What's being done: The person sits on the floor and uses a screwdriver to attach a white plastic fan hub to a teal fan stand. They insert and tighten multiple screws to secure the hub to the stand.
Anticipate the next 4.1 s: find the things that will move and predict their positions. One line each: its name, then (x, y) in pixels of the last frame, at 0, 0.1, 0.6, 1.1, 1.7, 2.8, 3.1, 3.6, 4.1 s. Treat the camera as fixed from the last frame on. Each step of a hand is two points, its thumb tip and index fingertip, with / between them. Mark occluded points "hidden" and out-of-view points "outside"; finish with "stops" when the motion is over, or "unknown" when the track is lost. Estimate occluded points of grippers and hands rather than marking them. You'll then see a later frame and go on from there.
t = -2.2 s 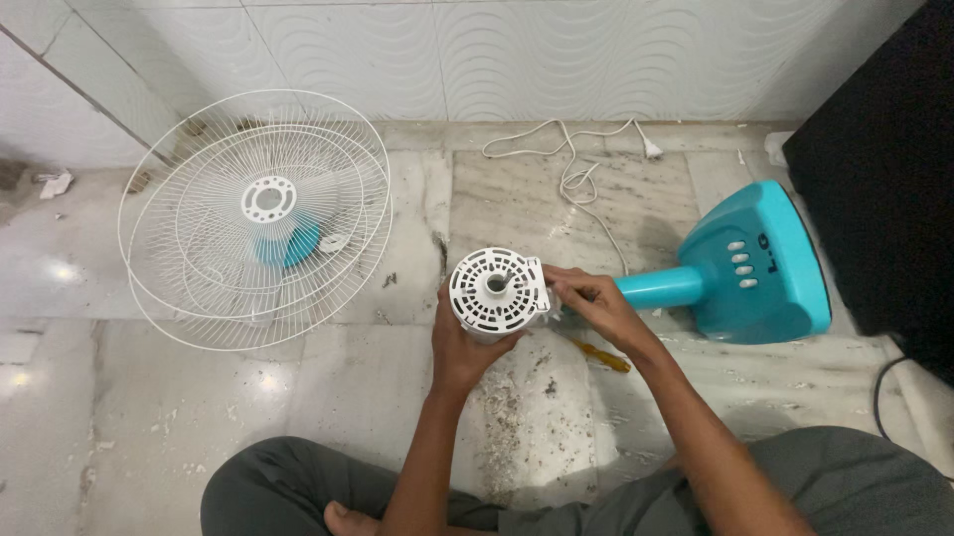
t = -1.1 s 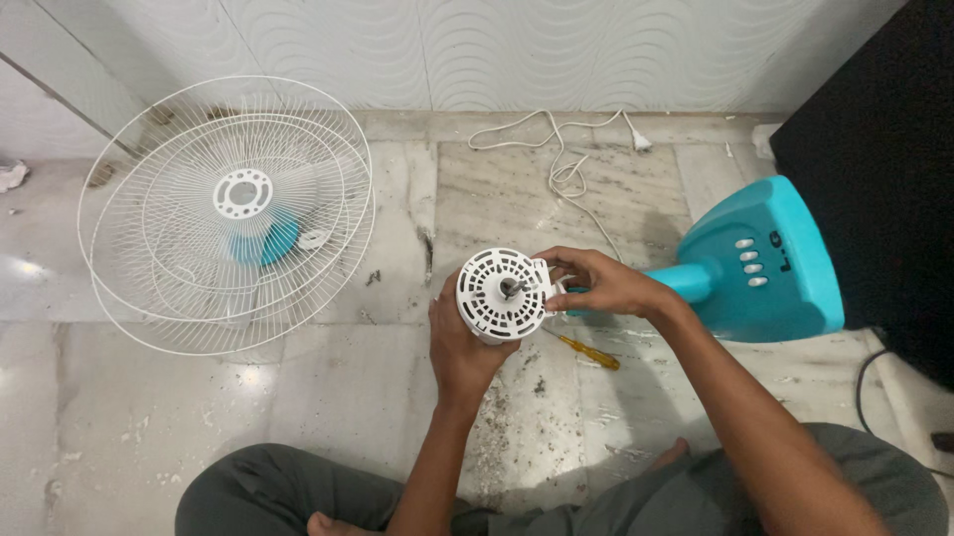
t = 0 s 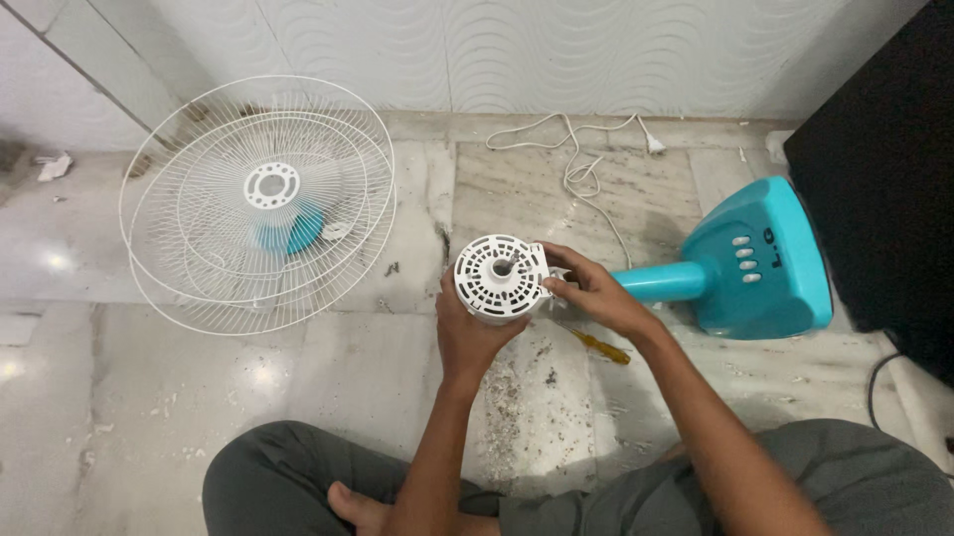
yellow screwdriver: (599, 345) (599, 345) (599, 345) (599, 345) (599, 345) (599, 345) (599, 345) (599, 345) (563, 348)
left hand: (530, 316)/(467, 262) (529, 314)/(462, 258) (484, 326)/(456, 251) (482, 313)/(467, 252) (483, 311)/(467, 251) (482, 291)/(474, 261) (480, 288)/(473, 262) (476, 276)/(472, 254) (493, 287)/(454, 239)
right hand: (544, 283)/(535, 245) (544, 277)/(541, 246) (499, 331)/(506, 297) (496, 315)/(494, 299) (493, 317)/(493, 303) (482, 327)/(483, 304) (482, 324)/(482, 301) (591, 321)/(598, 315) (580, 366)/(580, 351)

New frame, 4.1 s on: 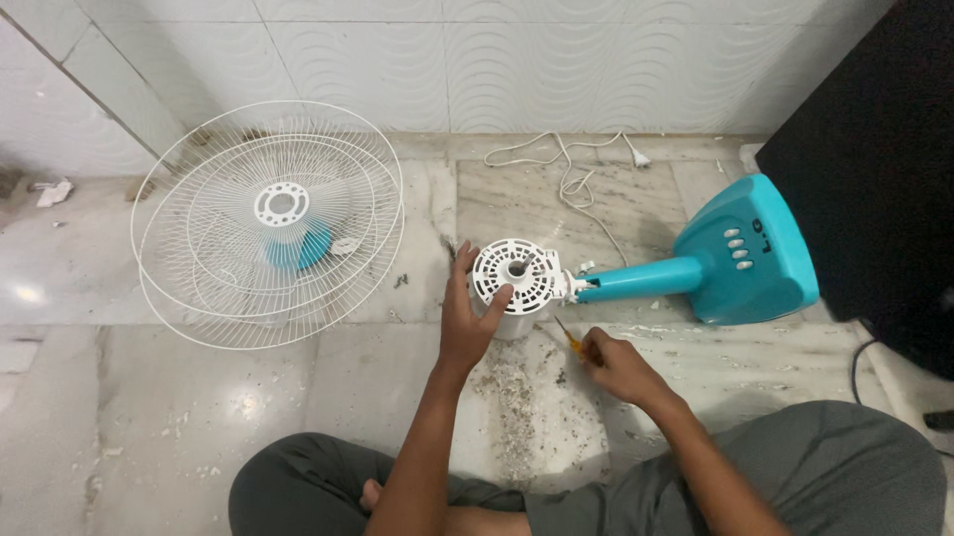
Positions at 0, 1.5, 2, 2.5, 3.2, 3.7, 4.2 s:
yellow screwdriver: (575, 344) (576, 292) (607, 253) (569, 301) (502, 305) (476, 287) (467, 298)
left hand: (507, 288)/(467, 245) (508, 293)/(478, 245) (508, 287)/(477, 240) (523, 326)/(472, 236) (528, 318)/(486, 252) (477, 281)/(482, 265) (512, 300)/(487, 252)
right hand: (588, 365)/(586, 350) (585, 313)/(583, 307) (598, 272)/(596, 261) (539, 323)/(543, 305) (498, 321)/(495, 353) (485, 298)/(473, 321) (483, 309)/(469, 330)

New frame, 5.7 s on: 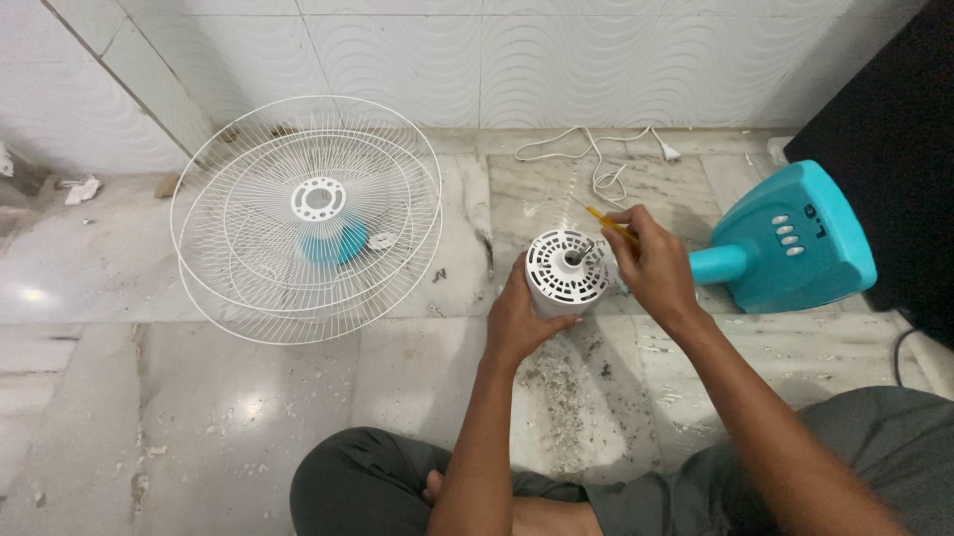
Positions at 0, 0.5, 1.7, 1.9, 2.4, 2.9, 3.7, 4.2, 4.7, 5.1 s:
white plastic fan hub: (568, 266) (569, 271) (557, 287) (564, 295) (562, 298) (568, 304) (566, 301) (560, 293) stops
yellow screwdriver: (610, 225) (568, 241) (634, 297) (643, 298) (592, 304) (565, 297) (642, 286) (638, 288) (625, 275) (617, 275)
left hand: (583, 325)/(530, 250) (583, 327)/(533, 249) (526, 270)/(532, 264) (532, 276)/(537, 265) (536, 287)/(537, 266) (539, 292)/(541, 274) (543, 282)/(543, 261) (544, 276)/(544, 254) stops
right hand: (607, 234)/(617, 226) (582, 246)/(581, 234) (624, 298)/(629, 279) (633, 297)/(638, 279) (587, 313)/(584, 288) (573, 319)/(566, 293) (631, 296)/(632, 272) (639, 298)/(633, 275) (633, 301)/(626, 273) (629, 299)/(621, 276)

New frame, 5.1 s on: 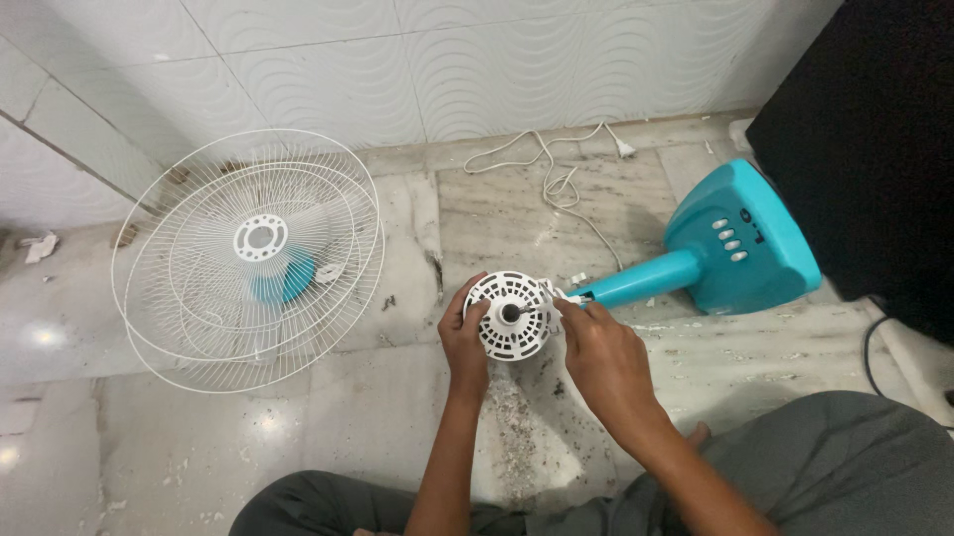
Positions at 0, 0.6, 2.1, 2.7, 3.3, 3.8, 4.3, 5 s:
white plastic fan hub: (508, 314) (509, 312) (514, 312) (506, 294) stops
yellow screwdriver: (555, 299) (584, 355) (518, 376) (644, 305) (634, 327) (619, 326) stops
left hand: (484, 302)/(487, 277) (483, 300)/(485, 274) (463, 296)/(486, 275) (459, 315)/(468, 292) (513, 351)/(471, 296) (487, 356)/(452, 305) (405, 329)/(385, 318) (397, 319)/(392, 317)
right hand: (568, 324)/(559, 299) (587, 361)/(580, 342) (517, 387)/(509, 363) (643, 324)/(647, 292) (620, 328)/(623, 328) (597, 333)/(598, 332) stops

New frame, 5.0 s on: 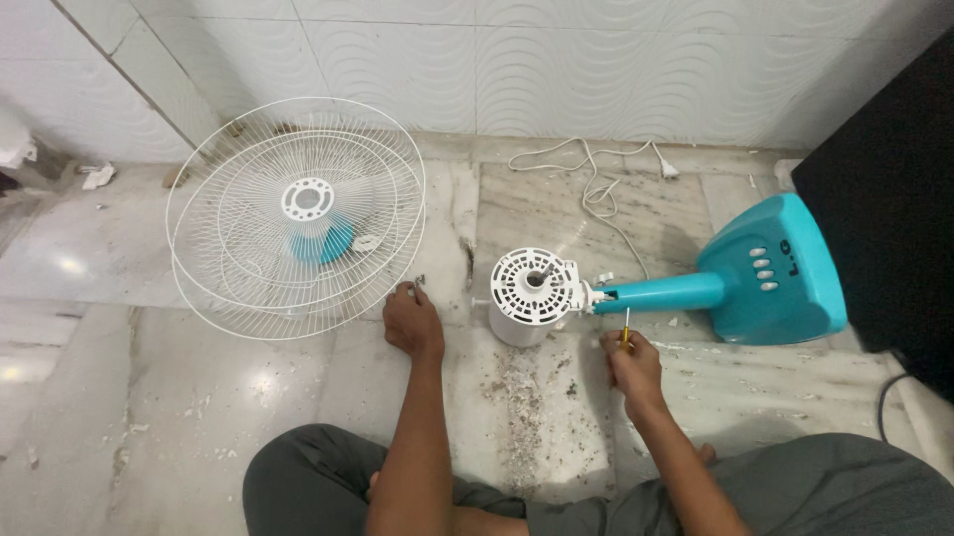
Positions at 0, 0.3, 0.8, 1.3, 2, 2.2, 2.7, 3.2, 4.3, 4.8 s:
teal fan stand with motor: (710, 290) (710, 290) (710, 290) (710, 290) (708, 286) (712, 287) (716, 286) (725, 285) (513, 181) (524, 178)
white plastic fan hub: (532, 286) (532, 286) (532, 286) (532, 286) (534, 279) (536, 281) (548, 305) (553, 319) (560, 320) (564, 318)
yellow screwdriver: (626, 335) (599, 343) (610, 354) stops
small metal screw: (413, 290) (420, 292) (520, 286) (595, 322) hidden hidden hidden hidden hidden hidden
left hand: (417, 291)/(412, 289) (427, 290)/(422, 293) (525, 291)/(514, 302) (594, 326)/(587, 321) (568, 296)/(537, 242) (567, 330)/(500, 232) (575, 351)/(522, 261) (564, 378)/(534, 257) (589, 366)/(531, 269) (588, 364)/(549, 284)
right hand: (605, 342)/(607, 339) (604, 355)/(606, 336) (611, 319)/(616, 304) (591, 331)/(598, 313) (617, 318)/(600, 336) (619, 320)/(600, 330) (665, 330)/(652, 328) (641, 323)/(633, 322) (579, 270)/(571, 282) (587, 275)/(580, 280)

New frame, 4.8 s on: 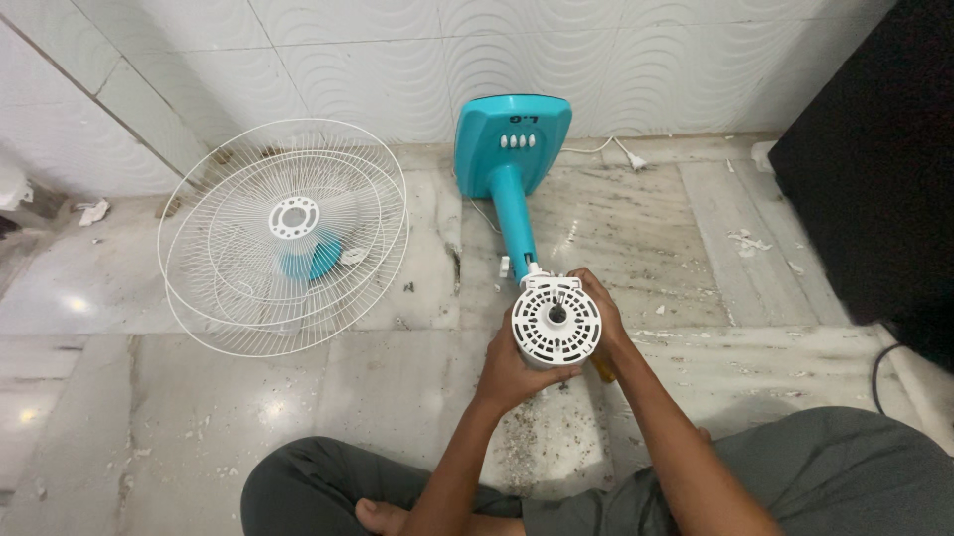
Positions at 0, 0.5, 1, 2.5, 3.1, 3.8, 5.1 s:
teal fan stand with motor: (507, 185) (545, 178) (529, 178) (520, 169) (515, 175) (523, 175) (531, 171)
white plastic fan hub: (556, 323) (561, 321) (568, 319) (566, 312) (563, 318) (573, 324) (570, 308)
small metal screw: hidden hidden hidden (605, 272) (593, 309) (601, 313) hidden
left hand: (580, 371)/(535, 292) (570, 373)/(542, 294) (583, 370)/(543, 296) (556, 314)/(543, 277) (580, 310)/(568, 297) (576, 304)/(572, 305) (586, 320)/(585, 317)
right hand: (576, 278)/(569, 283) (594, 286)/(582, 288) (602, 271)/(589, 280) (611, 272)/(602, 265) (602, 321)/(598, 304) (609, 320)/(607, 308) (603, 318)/(608, 313)

